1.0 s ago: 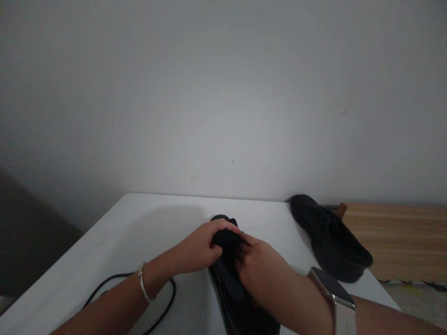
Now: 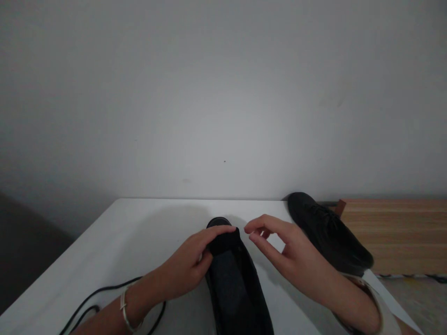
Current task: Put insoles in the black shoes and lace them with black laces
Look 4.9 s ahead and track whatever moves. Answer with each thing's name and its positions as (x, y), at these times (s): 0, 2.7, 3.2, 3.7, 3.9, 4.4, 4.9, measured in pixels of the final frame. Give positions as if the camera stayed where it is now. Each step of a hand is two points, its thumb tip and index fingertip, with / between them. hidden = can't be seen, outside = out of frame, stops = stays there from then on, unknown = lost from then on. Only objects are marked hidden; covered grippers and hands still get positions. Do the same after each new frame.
black shoelace: (103, 289) outside (215, 241) (219, 232) (218, 249) (227, 244) (227, 229)
right hand: (247, 240)/(240, 237) (329, 288)/(313, 264) (410, 215)/(413, 218) (356, 193)/(355, 194) (305, 208)/(301, 197) (251, 248)/(249, 254) (252, 246)/(246, 247)

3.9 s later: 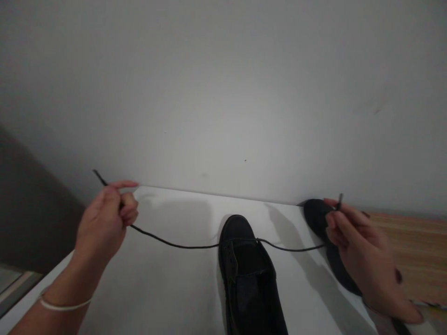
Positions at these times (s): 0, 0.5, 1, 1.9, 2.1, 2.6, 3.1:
black shoelace: (236, 244) (243, 238) (241, 224) (244, 222) (246, 222) (249, 225) (250, 233)
left hand: (121, 185)/(137, 188) (213, 245)/(216, 256) (219, 250)/(229, 249) (222, 245)/(230, 246) (224, 247)/(230, 249) (236, 249)/(234, 254) (246, 234)/(248, 235)
right hand: (332, 214)/(327, 204) (271, 246)/(266, 252) (270, 245)/(262, 246) (268, 246)/(257, 241) (267, 248)/(253, 242) (263, 247)/(252, 249) (256, 236)/(250, 239)

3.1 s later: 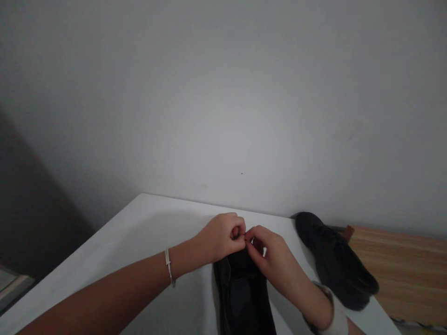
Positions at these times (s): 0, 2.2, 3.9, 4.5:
black shoelace: (244, 238) hidden (242, 252) (247, 254)
left hand: (240, 240)/(242, 241) (262, 288)/(259, 253) (147, 208)/(156, 211) (223, 255)/(223, 262)

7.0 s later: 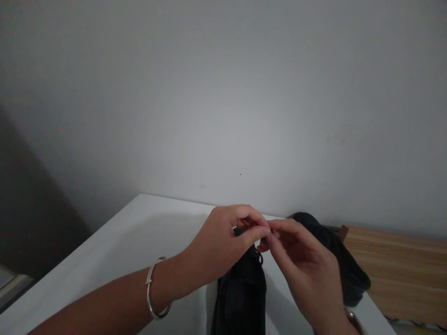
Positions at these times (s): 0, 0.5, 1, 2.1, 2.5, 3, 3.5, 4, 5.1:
black leather shoe: (240, 288) (241, 279) (242, 277) (237, 276) stops
black shoelace: (260, 255) (274, 246) (267, 259) (240, 254) (239, 257) (243, 258) (244, 258) (243, 259) (264, 260)
left hand: (269, 227)/(270, 230) (266, 315)/(272, 313) outside/(270, 305) (185, 197)/(189, 206) (188, 222)/(189, 226) (219, 264)/(221, 270) (222, 265)/(224, 272) (227, 264)/(230, 270) (258, 234)/(263, 245)
right hand: (266, 237)/(265, 228) (321, 226)/(325, 224) (312, 247)/(309, 250) (348, 238)/(349, 240) (331, 252)/(329, 247) (263, 272)/(260, 278) (264, 274)/(260, 280) (262, 277)/(256, 278) (280, 231)/(277, 236)

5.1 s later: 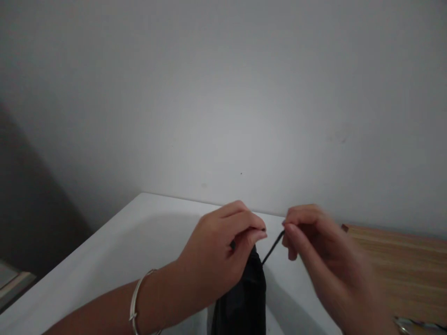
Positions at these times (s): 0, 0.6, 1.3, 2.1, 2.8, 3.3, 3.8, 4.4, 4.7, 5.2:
black shoelace: (267, 257) (267, 262) (258, 258) (245, 270) (250, 271) (250, 271) (250, 274) (262, 271) stops
left hand: (260, 232)/(266, 242) (274, 238)/(275, 239) (256, 238)/(255, 242) (207, 238)/(207, 247) (231, 280)/(230, 288) (233, 285)/(236, 291) (221, 298)/(241, 290) (256, 254)/(259, 262) (269, 277)/(269, 284) (261, 286)/(269, 288)
right hand: (283, 229)/(280, 233) (271, 229)/(270, 237) (284, 242)/(279, 246) (316, 265)/(307, 270) unknown

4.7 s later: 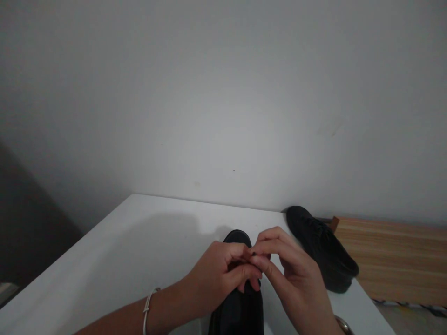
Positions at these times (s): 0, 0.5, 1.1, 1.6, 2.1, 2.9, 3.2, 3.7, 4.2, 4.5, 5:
black leather shoe: (239, 298) (239, 298) (239, 298) (239, 298) (239, 298) (239, 298) (239, 298) (239, 298) (241, 287) (238, 285) (245, 273)
black shoelace: (251, 263) (251, 265) (244, 270) (253, 270) (255, 265) (258, 278) (253, 277) (245, 275) (243, 280) stops
left hand: (259, 273)/(260, 279) (251, 282)/(259, 284) (218, 289)/(226, 304) (261, 287)/(259, 288) (253, 273)/(251, 279) (240, 282)/(252, 291) (249, 276)/(255, 288) (227, 279)/(226, 292) (225, 299)/(236, 247) (210, 300)/(229, 255) (221, 295)/(222, 256)
right hand: (254, 255)/(252, 261) (250, 262)/(240, 264) (273, 257)/(271, 263) (261, 272)/(256, 277) (261, 273)/(260, 281) (260, 276)/(250, 271) (247, 272)/(243, 277) (258, 280)/(256, 285) (249, 315)/(259, 254) (249, 307)/(260, 258) (250, 295)/(274, 250)

